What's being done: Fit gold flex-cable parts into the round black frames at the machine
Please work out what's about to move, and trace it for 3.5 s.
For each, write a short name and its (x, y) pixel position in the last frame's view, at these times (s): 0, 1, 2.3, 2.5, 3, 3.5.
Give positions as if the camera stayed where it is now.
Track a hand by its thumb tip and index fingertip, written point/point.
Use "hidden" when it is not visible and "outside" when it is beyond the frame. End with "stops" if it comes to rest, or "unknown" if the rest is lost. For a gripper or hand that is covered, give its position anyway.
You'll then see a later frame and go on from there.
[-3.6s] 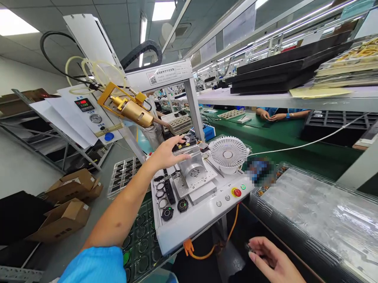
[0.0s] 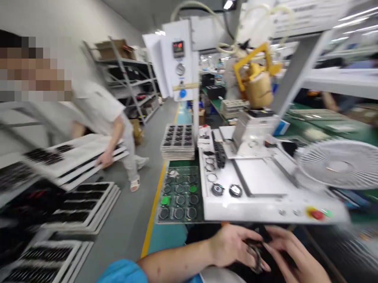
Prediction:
round black watch frame: (254, 256) (270, 265) (258, 236) (258, 242) (257, 240) (252, 242)
small black and gold flex-cable part: hidden (270, 227) (270, 244) (258, 244) (255, 243) (251, 247)
left hand: (256, 260)/(263, 239) outside/(277, 240) (257, 254)/(252, 223) (258, 263)/(253, 226) (254, 260)/(248, 225) (253, 261)/(247, 228)

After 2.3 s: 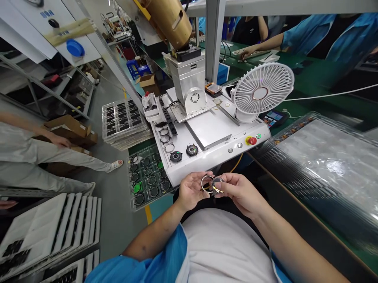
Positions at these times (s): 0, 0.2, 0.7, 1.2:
small black and gold flex-cable part: (216, 186) (207, 191) (205, 191) (205, 194)
right hand: (214, 184)/(221, 187) (205, 189)/(220, 187) (204, 189)/(217, 184) (200, 190)/(212, 187)

